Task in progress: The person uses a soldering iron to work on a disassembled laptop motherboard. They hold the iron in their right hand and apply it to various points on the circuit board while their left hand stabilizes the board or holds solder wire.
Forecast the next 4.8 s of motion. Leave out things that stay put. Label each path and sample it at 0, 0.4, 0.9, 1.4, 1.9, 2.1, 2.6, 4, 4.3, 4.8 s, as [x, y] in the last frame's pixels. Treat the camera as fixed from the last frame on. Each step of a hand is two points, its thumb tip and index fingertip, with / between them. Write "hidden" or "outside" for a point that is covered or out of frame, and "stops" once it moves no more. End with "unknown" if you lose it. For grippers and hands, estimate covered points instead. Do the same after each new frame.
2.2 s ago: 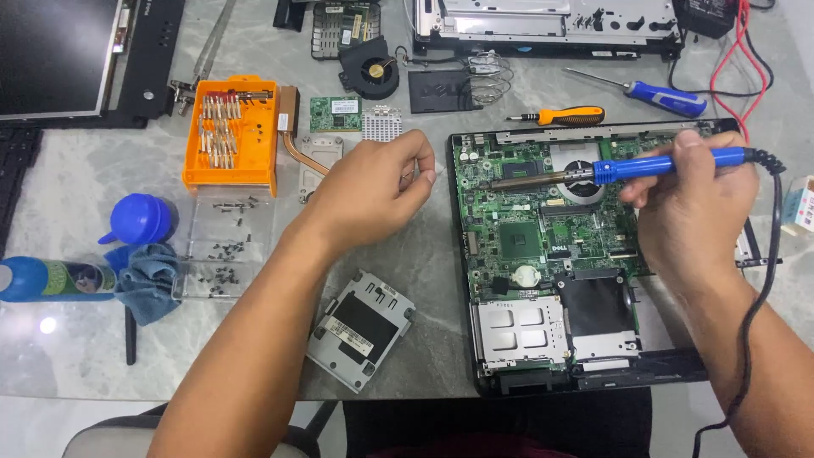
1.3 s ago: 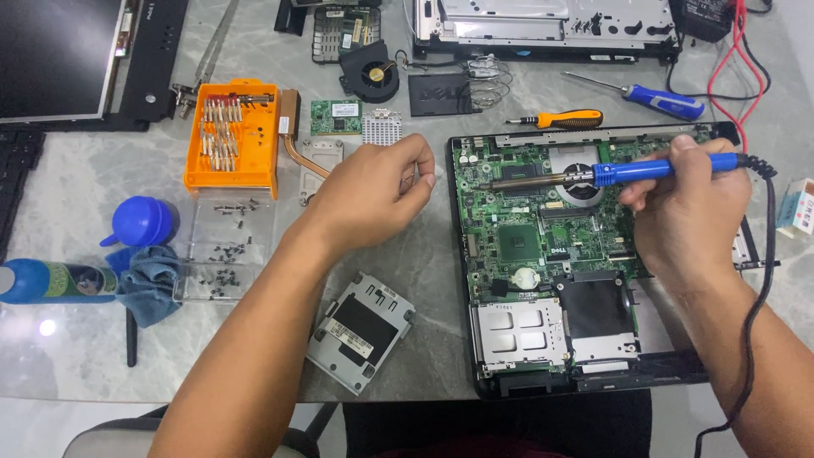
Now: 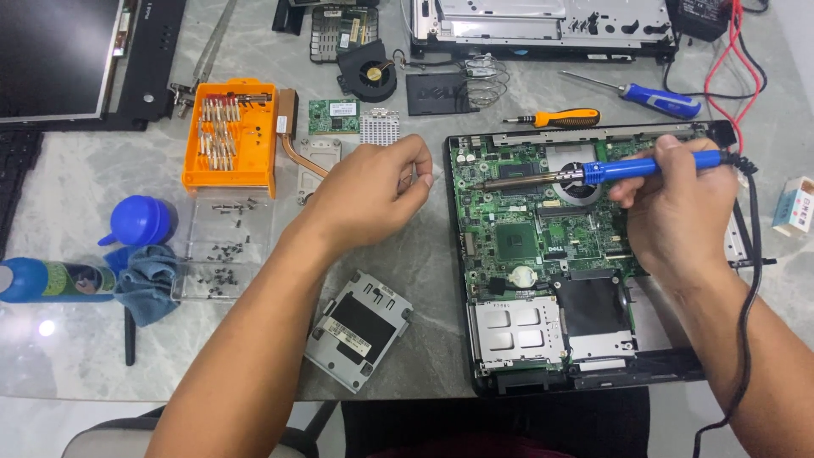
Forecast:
right hand: [661, 142]/[667, 164] [661, 142]/[667, 164] [659, 144]/[661, 157] [660, 146]/[665, 161] [664, 144]/[672, 167] [664, 144]/[671, 164] [667, 142]/[674, 164] [677, 144]/[687, 165] stops

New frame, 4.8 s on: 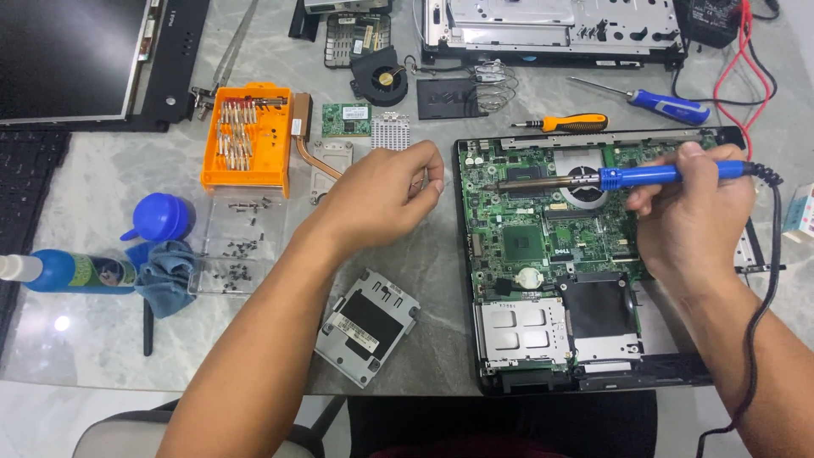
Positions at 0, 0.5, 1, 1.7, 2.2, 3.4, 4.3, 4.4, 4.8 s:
small spool of solder wire: [418, 182] [419, 183] [420, 183] [419, 184] [421, 185] [422, 185] [450, 195] stops
left hand: [431, 188]/[435, 187] [430, 187]/[434, 189] [431, 187]/[435, 188] [431, 187]/[435, 189] [434, 189]/[437, 190] [436, 188]/[437, 189] [465, 195]/[465, 197] stops
right hand: [685, 148]/[695, 169] [684, 148]/[694, 169] [683, 147]/[697, 168] [684, 149]/[693, 172] [693, 151]/[699, 171] [704, 155]/[717, 169] [706, 159]/[719, 174] stops

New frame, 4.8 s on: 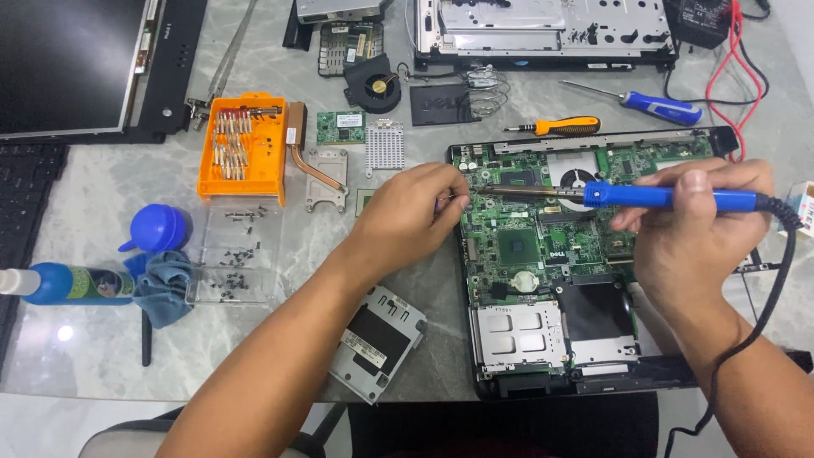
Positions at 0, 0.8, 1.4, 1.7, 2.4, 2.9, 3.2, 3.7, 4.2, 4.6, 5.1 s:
blue-handled soldering iron: [599, 193] [593, 199] [592, 200] [594, 199] [617, 190] [634, 176] [715, 199] [575, 162] [551, 183] [543, 190] [525, 190]
small spool of solder wire: [444, 200] [444, 201] [446, 200] [445, 201] [421, 178] [397, 171] [371, 173] [417, 216] [481, 234] [483, 231] [495, 234]
left hand: [462, 200]/[461, 205] [461, 199]/[460, 204] [461, 199]/[460, 206] [460, 198]/[461, 203] [447, 170]/[449, 165] [427, 158]/[431, 149] [407, 154]/[392, 144] [440, 193]/[418, 216] [485, 228]/[469, 248] [484, 226]/[468, 248] [494, 227]/[481, 243]
right hand: [692, 166]/[705, 178] [689, 179]/[699, 189] [684, 181]/[699, 188] [689, 181]/[698, 190] [718, 194]/[727, 195] [632, 256]/[624, 249] [654, 280]/[630, 273] [492, 224]/[476, 204] [508, 219]/[498, 217] [501, 224]/[494, 222] [518, 220]/[506, 236]

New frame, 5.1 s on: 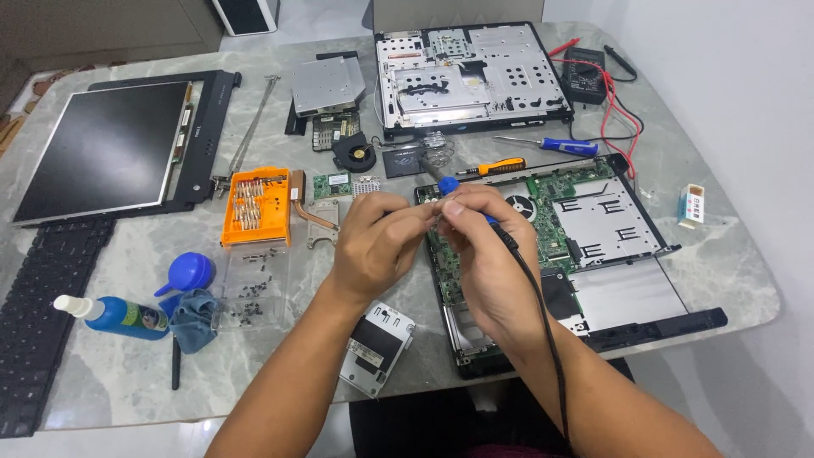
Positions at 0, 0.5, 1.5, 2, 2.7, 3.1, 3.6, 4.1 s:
blue-handled soldering iron: [449, 187] [453, 204] [547, 164] [516, 183] [507, 187] stops
small spool of solder wire: [436, 218] [387, 213] [387, 207] [396, 214] stops
left hand: [434, 213]/[428, 224] [401, 192]/[409, 191] [412, 199]/[411, 197] [416, 204]/[415, 205] stops
right hand: [449, 207]/[443, 218] [470, 202]/[449, 191] [605, 136]/[608, 130] [558, 149]/[574, 150] [543, 158]/[564, 158] stops

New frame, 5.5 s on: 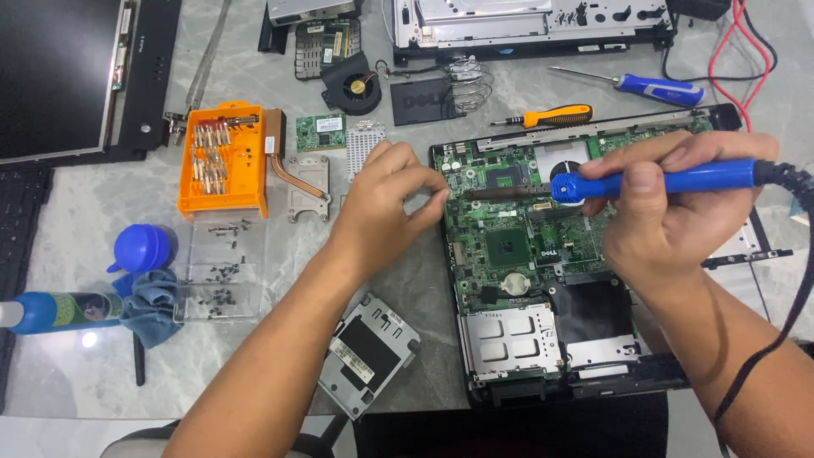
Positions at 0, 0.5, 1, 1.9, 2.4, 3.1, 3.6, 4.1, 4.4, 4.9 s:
right hand: [640, 154]/[678, 153] [640, 157]/[680, 155] [638, 154]/[677, 153] [644, 157]/[680, 158] [657, 154]/[695, 157] [648, 156]/[687, 156] [647, 156]/[682, 156] stops

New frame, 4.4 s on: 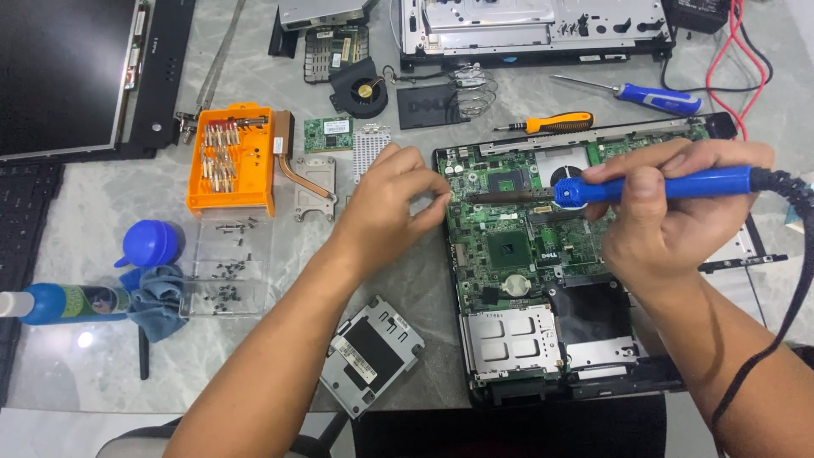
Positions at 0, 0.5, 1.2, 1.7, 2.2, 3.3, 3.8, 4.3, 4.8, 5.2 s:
blue-handled soldering iron: [574, 192] [574, 192] [575, 193] [578, 194] [588, 198] [593, 207] stops
right hand: [645, 160]/[679, 159] [643, 160]/[678, 160] [646, 161]/[677, 160] [647, 163]/[681, 163] [650, 162]/[667, 172] stops

